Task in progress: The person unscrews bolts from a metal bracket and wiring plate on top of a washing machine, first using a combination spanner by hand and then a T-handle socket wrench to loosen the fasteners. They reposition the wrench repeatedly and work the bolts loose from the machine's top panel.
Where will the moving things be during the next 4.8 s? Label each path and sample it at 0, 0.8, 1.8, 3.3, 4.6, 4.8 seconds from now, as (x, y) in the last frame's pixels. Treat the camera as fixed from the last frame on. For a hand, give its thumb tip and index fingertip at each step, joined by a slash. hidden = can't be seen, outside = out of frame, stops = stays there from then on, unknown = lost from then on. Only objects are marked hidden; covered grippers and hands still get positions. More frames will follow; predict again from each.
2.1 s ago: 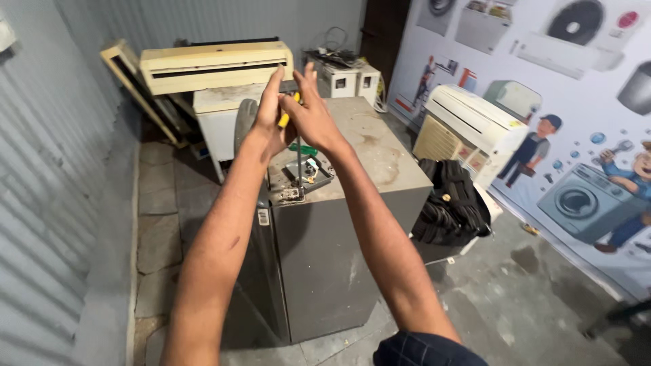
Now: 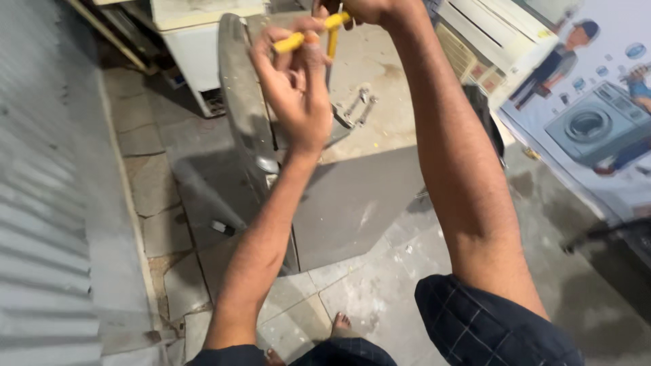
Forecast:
yellow T-handle socket wrench: (330, 43) (325, 46) (323, 26) (317, 47) (319, 36) (325, 47)
left hand: (319, 49)/(291, 37) (318, 79)/(331, 86) (331, 88)/(336, 88) (311, 96)/(319, 121) (317, 100)/(322, 124) (318, 101)/(328, 122)
right hand: outside/(308, 14) (215, 14)/(259, 24) outside outside/(307, 7) outside (341, 15)/outside

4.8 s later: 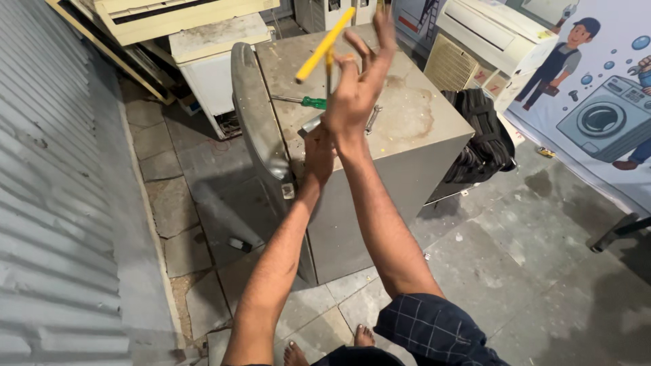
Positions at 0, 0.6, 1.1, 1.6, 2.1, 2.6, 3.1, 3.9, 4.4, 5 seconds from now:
yellow T-handle socket wrench: (330, 69) (333, 58) (319, 78) (341, 73) (329, 62) (335, 59) (333, 54) (319, 43) (325, 69) (327, 46)
left hand: (326, 118)/(336, 136) (323, 116)/(331, 139) (323, 119)/(327, 138) (332, 125)/(338, 136) (327, 127)/(337, 136) (332, 132)/(340, 134) (327, 127)/(336, 138) (329, 128)/(336, 122) (325, 123)/(335, 138) (330, 127)/(341, 134)
right hand: (342, 43)/(376, 17) (356, 23)/(325, 24) (318, 12)/(309, 37) (327, 48)/(326, 35) (357, 27)/(344, 26) (307, 37)/(333, 32) (345, 15)/(323, 44) (297, 63)/(325, 29) outside/(334, 28) (309, 28)/(325, 32)

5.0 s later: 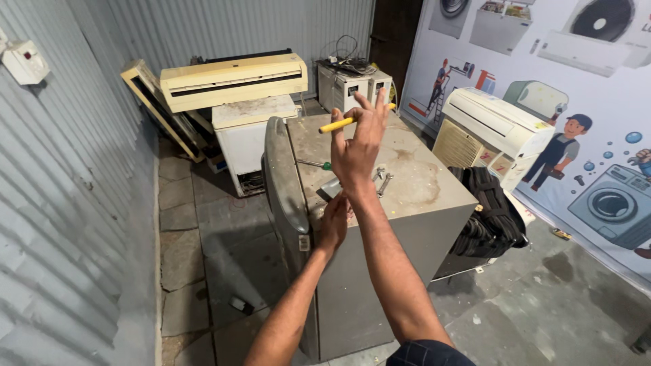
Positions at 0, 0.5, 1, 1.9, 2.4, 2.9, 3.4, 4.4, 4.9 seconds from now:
yellow T-handle socket wrench: (349, 127) (358, 139) (346, 138) (356, 150) (351, 145) (356, 143) (357, 147) (362, 144) (356, 147)
left hand: (347, 192)/(357, 199) (342, 188)/(352, 200) (345, 187)/(354, 201) (349, 215)/(353, 214) (338, 219)/(344, 216) (341, 216)/(349, 212) (349, 219)/(352, 214) (346, 215)/(354, 213) (351, 220)/(345, 215)
right hand: (337, 114)/(349, 117) (378, 106)/(360, 126) (355, 88)/(334, 97) (379, 98)/(370, 128) (338, 154)/(353, 152) (340, 148)/(370, 129) (376, 108)/(365, 129) (377, 114)/(354, 113) (352, 148)/(371, 130)

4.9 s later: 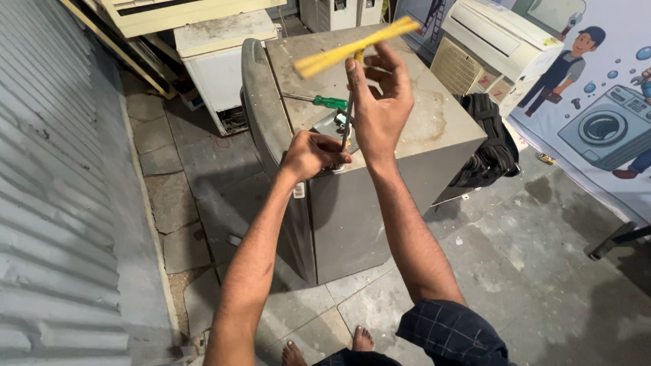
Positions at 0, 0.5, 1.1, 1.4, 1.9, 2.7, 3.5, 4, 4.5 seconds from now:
yellow T-handle socket wrench: (356, 69) (314, 64) (348, 67) (348, 69) (342, 70) (334, 67) (340, 63) (462, 48) (403, 231)
left hand: (350, 157)/(343, 151) (353, 157)/(332, 153) (339, 155)/(346, 149) (348, 162)/(346, 149) (355, 167)/(342, 146) (360, 168)/(344, 133) (340, 170)/(346, 153) (337, 163)/(356, 146) (346, 162)/(351, 146)
right hand: (354, 69)/(377, 44) (308, 96)/(326, 75) (328, 85)/(327, 83) (331, 84)/(327, 82) (329, 86)/(326, 84) (326, 88)/(322, 86) (328, 85)/(328, 87) (424, 66)/(412, 57) (386, 239)/(380, 234)

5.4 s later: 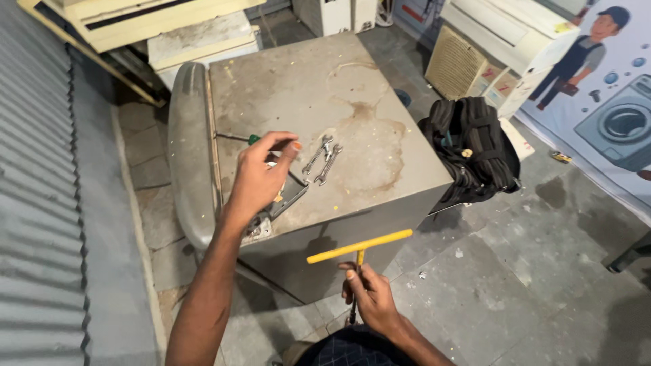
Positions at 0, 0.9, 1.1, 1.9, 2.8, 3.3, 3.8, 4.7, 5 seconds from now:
yellow T-handle socket wrench: (359, 262) (248, 136) (253, 138) (259, 135) (245, 130) (233, 128) (231, 114) (247, 119) (199, 102)
left hand: (296, 147)/(294, 138) (232, 153)/(244, 159) (229, 153)/(244, 159) (227, 152)/(241, 162) (224, 151)/(240, 163) (228, 151)/(241, 163) (230, 149)/(244, 163) (229, 32)/(245, 21) (231, 39)/(244, 35)
right hand: (351, 272)/(341, 265) (229, 134)/(226, 121) (233, 133)/(233, 116) (238, 132)/(239, 118) (222, 130)/(222, 106) (202, 124)/(212, 111) (206, 115)/(210, 108) (166, 185)/(198, 145) (118, 178)/(172, 179)

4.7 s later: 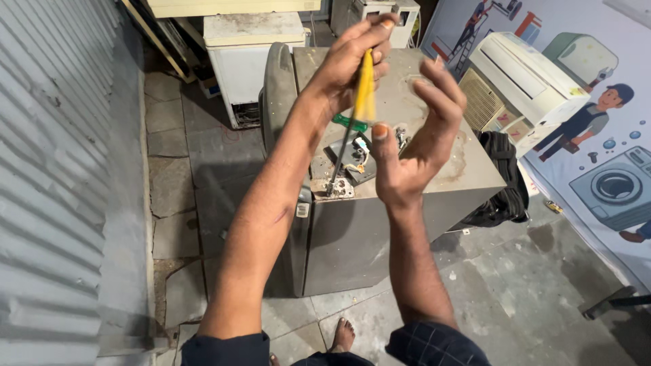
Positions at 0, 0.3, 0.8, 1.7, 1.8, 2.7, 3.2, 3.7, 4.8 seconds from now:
yellow T-handle socket wrench: (362, 97) (362, 69) (364, 74) (351, 87) (351, 90) (354, 110) (376, 101) (342, 98) (357, 90)
left hand: (380, 24)/(392, 19) (381, 29)/(389, 28) (371, 25)/(375, 30) (359, 38)/(368, 59) (354, 38)/(365, 61) (365, 64)/(361, 51) (327, 46)/(344, 73) (311, 48)/(326, 66) (324, 41)/(346, 53)
right hand: (378, 115)/(402, 92) (328, 105)/(347, 119) (360, 104)/(367, 127) (337, 103)/(367, 128) (337, 112)/(371, 133) (341, 142)/(385, 142) (442, 106)/(435, 115) (377, 137)/(405, 145) (430, 87)/(430, 129)

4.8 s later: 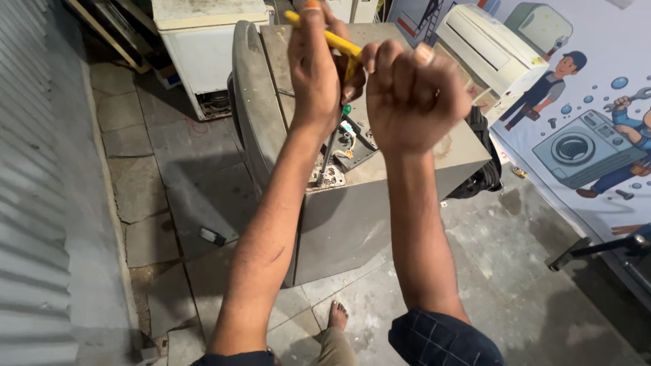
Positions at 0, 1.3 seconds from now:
right hand: (433, 59)/(429, 105) (460, 34)/(443, 95)

